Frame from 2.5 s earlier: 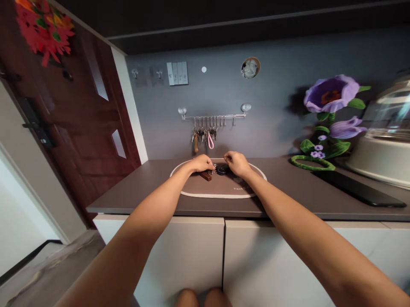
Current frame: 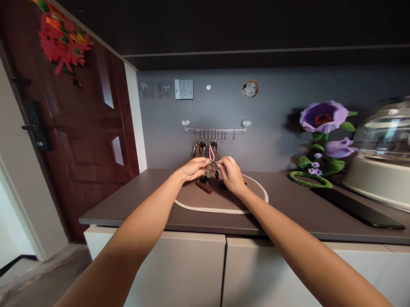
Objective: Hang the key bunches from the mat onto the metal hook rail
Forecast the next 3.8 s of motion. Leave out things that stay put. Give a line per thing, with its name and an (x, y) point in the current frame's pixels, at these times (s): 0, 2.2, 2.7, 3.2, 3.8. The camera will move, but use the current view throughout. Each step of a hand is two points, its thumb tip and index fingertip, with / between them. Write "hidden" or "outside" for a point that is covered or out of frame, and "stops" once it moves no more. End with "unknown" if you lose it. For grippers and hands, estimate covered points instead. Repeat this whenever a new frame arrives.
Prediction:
small bunch of silver and black-headed keys: (212, 170) (221, 148) (221, 149) stops
left hand: (211, 161)/(210, 163) (200, 159)/(202, 162) (202, 161)/(203, 163) (204, 166)/(204, 166) (204, 178)/(198, 179)
right hand: (219, 164)/(217, 166) (223, 140)/(222, 143) (225, 143)/(223, 144) (221, 147)/(220, 147) (217, 171)/(214, 170)

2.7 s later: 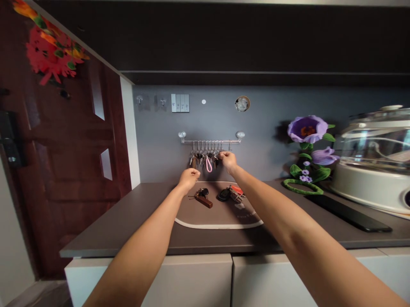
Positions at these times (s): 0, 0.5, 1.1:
left hand: (199, 173)/(200, 175) (202, 178)/(201, 178) (203, 191)/(197, 193)
right hand: (221, 154)/(219, 155) (218, 159)/(217, 158) (215, 182)/(212, 181)

